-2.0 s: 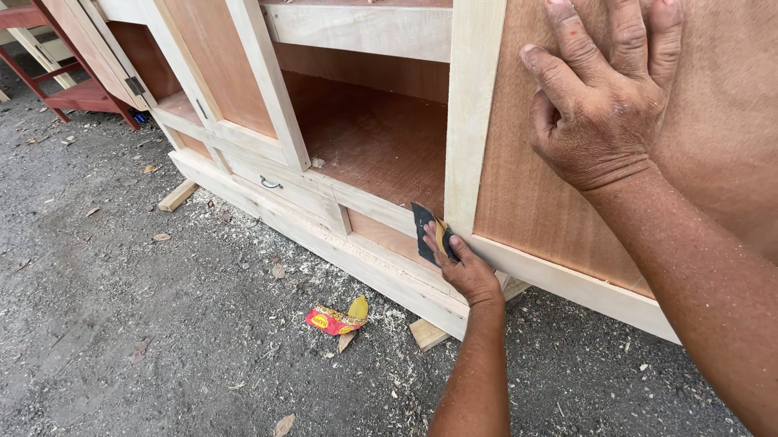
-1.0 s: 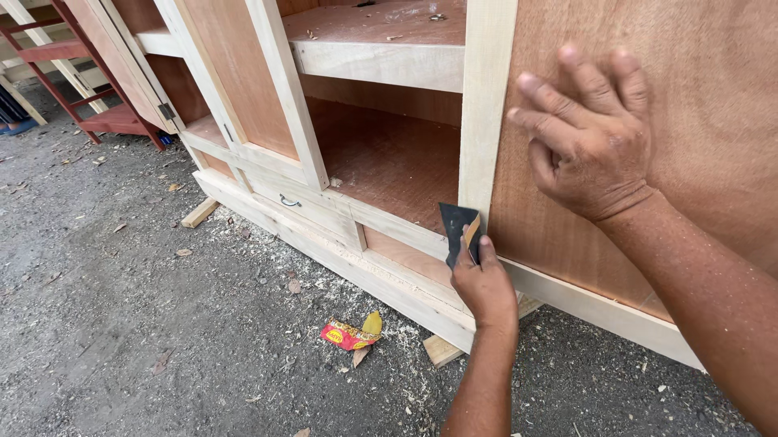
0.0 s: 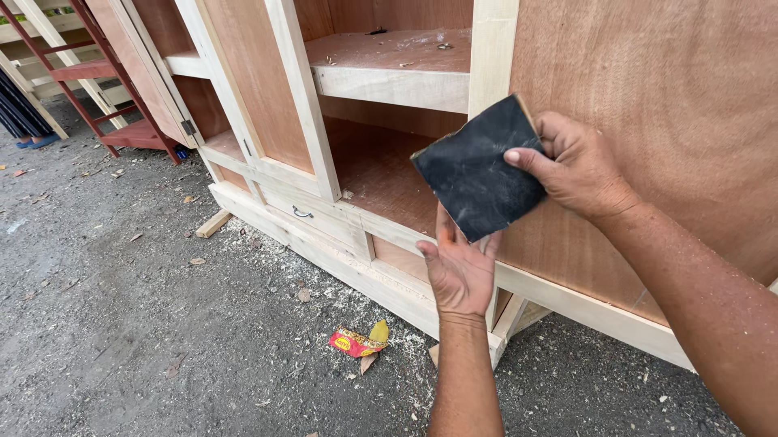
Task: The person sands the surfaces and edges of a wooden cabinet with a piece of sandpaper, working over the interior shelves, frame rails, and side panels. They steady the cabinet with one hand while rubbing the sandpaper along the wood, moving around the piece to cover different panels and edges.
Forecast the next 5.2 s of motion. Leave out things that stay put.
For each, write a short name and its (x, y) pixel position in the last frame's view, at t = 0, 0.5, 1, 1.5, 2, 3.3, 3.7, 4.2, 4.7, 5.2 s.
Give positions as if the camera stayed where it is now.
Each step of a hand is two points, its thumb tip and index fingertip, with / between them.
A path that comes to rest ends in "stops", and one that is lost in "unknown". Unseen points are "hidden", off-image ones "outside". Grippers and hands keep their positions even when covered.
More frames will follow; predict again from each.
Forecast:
black sandpaper sheet: (479, 169) (448, 168) (457, 223) (465, 212) (465, 266) (453, 264) (484, 272) (510, 272) (505, 273) (515, 278)
left hand: (433, 242)/(455, 198) (443, 197)/(433, 185) (477, 227)/(456, 220) (494, 238)/(483, 202) (494, 259)/(472, 239) (473, 268)/(448, 268) (512, 274)/(480, 263) (550, 276)/(521, 255) (522, 270)/(494, 258) (548, 280)/(518, 262)
right hand: (510, 154)/(518, 149) (544, 129)/(535, 130) (552, 124)/(556, 120) (555, 127)/(555, 125) (540, 146)/(537, 141) (540, 148)/(542, 152) (573, 173)/(560, 168) (661, 183)/(644, 167) (676, 180)/(661, 150) (676, 186)/(658, 162)

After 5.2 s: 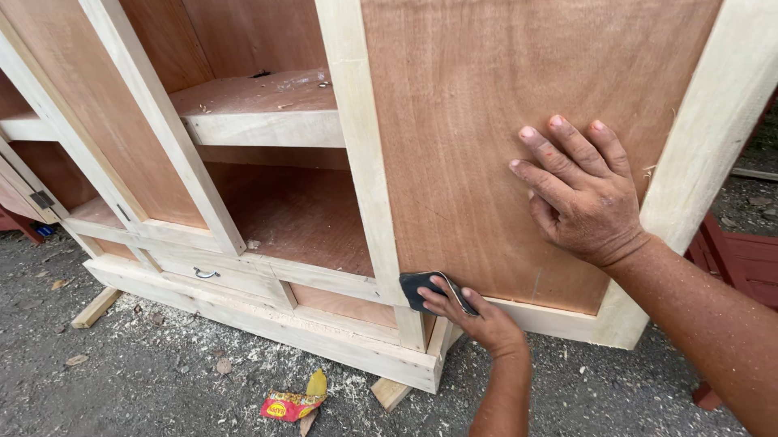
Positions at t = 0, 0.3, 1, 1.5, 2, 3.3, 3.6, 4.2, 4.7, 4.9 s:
black sandpaper sheet: (433, 293) (453, 294) (438, 300) (466, 307) (437, 323) (523, 343) (537, 341) (512, 338) (467, 326) (473, 325)
left hand: (462, 288)/(433, 276) (488, 292)/(458, 280) (470, 291)/(437, 295) (476, 290)/(456, 292) (424, 296)/(416, 289) (524, 312)/(516, 305) (517, 309)/(511, 307) (520, 311)/(513, 306) (455, 298)/(450, 297) (456, 300)/(450, 298)
right hand: (537, 185)/(518, 167) (550, 149)/(544, 148) (545, 138)/(524, 138) (557, 120)/(544, 102) (578, 95)/(577, 63) (553, 232)/(545, 207) (547, 259)/(570, 222) (546, 254)/(630, 200) (547, 259)/(630, 202) (548, 260)/(631, 203)

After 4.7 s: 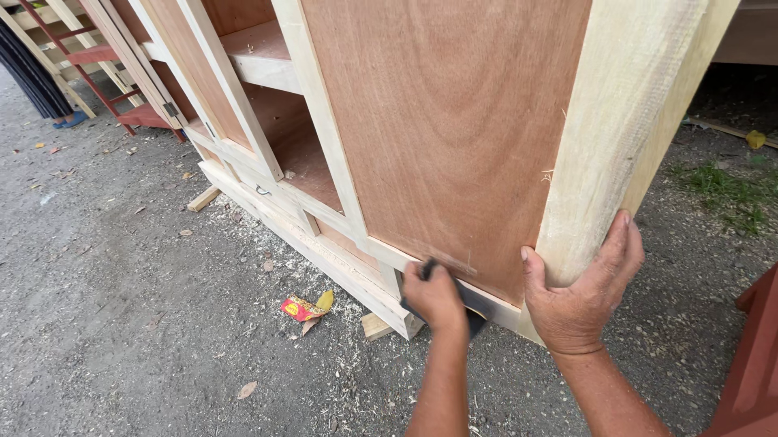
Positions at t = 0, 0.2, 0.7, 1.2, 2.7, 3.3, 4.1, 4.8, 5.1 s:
black sandpaper sheet: (440, 297) (449, 298) (445, 304) (429, 299) (401, 249) (424, 245) (432, 250) (383, 254) (384, 252)
left hand: (437, 269)/(432, 266) (441, 271)/(435, 268) (437, 271)/(434, 265) (410, 256)/(411, 257) (429, 274)/(437, 267) (439, 281)/(452, 276) (457, 295)/(472, 282) (396, 248)/(377, 256) (396, 242)/(375, 251)
right hand: (526, 256)/(626, 215) (527, 257)/(628, 217) (526, 258)/(627, 219) (520, 257)/(620, 219) (525, 255)/(621, 219) (526, 256)/(626, 221) (542, 250)/(625, 222) (543, 250)/(630, 220) (547, 255)/(635, 225)

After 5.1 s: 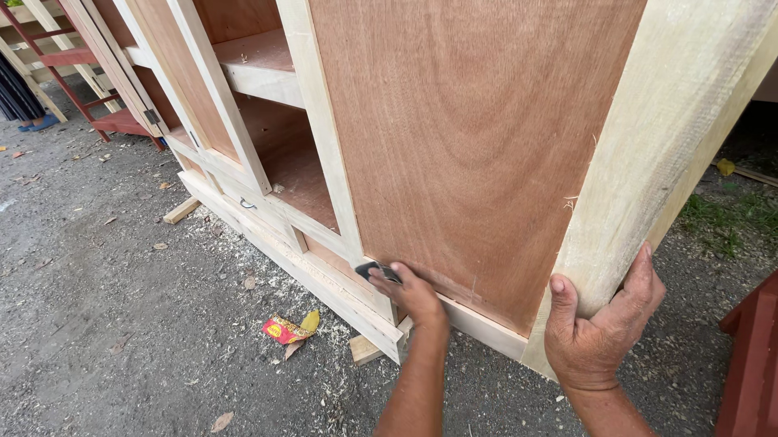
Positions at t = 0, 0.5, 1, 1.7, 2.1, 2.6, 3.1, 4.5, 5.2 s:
black sandpaper sheet: (378, 272) (349, 230) (327, 202) (345, 229) (321, 109) (320, 46) (346, 187) outside outside
left hand: (392, 262)/(368, 271) (381, 231)/(353, 219) (366, 216)/(362, 197) (379, 229)/(376, 207) (360, 101)/(357, 74) (366, 49)/(364, 20) (381, 185)/(379, 167) outside outside
right hand: (556, 281)/(648, 253) (560, 287)/(652, 259) (572, 290)/(663, 268) (613, 233)/(741, 208) (656, 90)/outside (543, 78)/(550, 21) (545, 75)/(553, 22) (536, 76)/(546, 18) (535, 71)/(546, 16)

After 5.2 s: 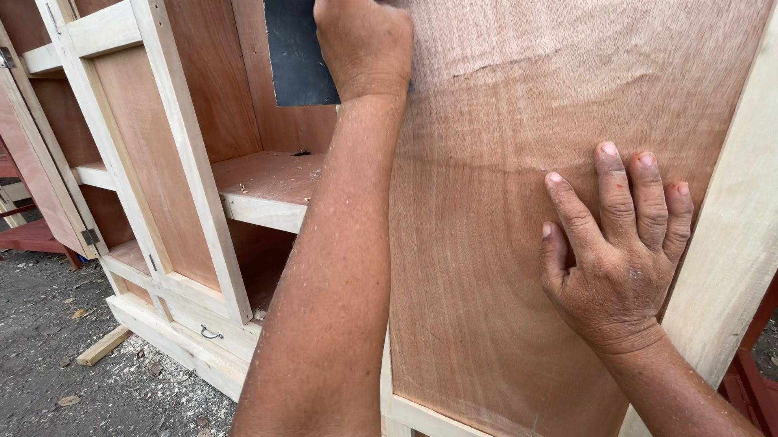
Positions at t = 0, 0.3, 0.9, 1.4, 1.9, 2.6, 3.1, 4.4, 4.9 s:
black sandpaper sheet: (314, 51) (337, 115) (335, 139) (336, 114) (364, 308) (361, 309) (346, 199) (363, 161) outside
left hand: (367, 14)/outside (383, 109)/(387, 96) (381, 127)/(384, 112) (381, 109)/(386, 96) (395, 301)/(396, 286) (395, 311)/(363, 290) (375, 224)/(367, 189) (410, 180)/(394, 139) outside

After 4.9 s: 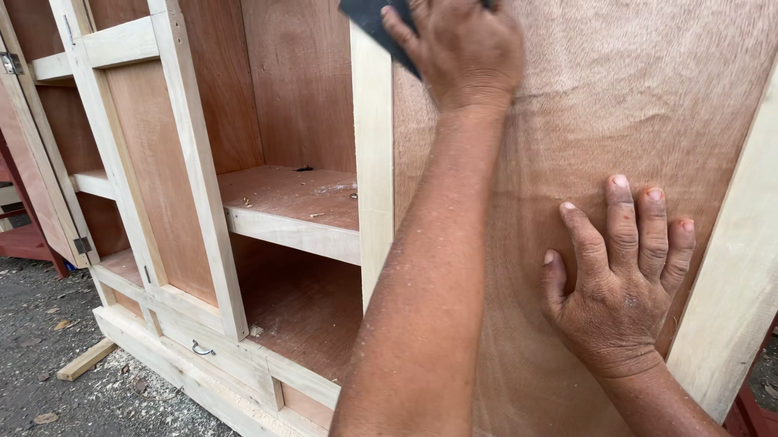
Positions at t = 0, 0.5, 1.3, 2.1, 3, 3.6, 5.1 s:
black sandpaper sheet: (395, 21) (516, 7) (474, 20) (588, 22) (549, 30) (497, 27) (619, 18)
left hand: outside outside (518, 41)/outside (580, 61)/(608, 3) (565, 52)/outside (499, 59)/outside (619, 58)/outside
right hand: (559, 250)/(572, 211) (531, 261)/(564, 209) (534, 264)/(552, 214) (539, 265)/(557, 214) (511, 267)/(518, 219) (746, 71)/outside (720, 63)/outside

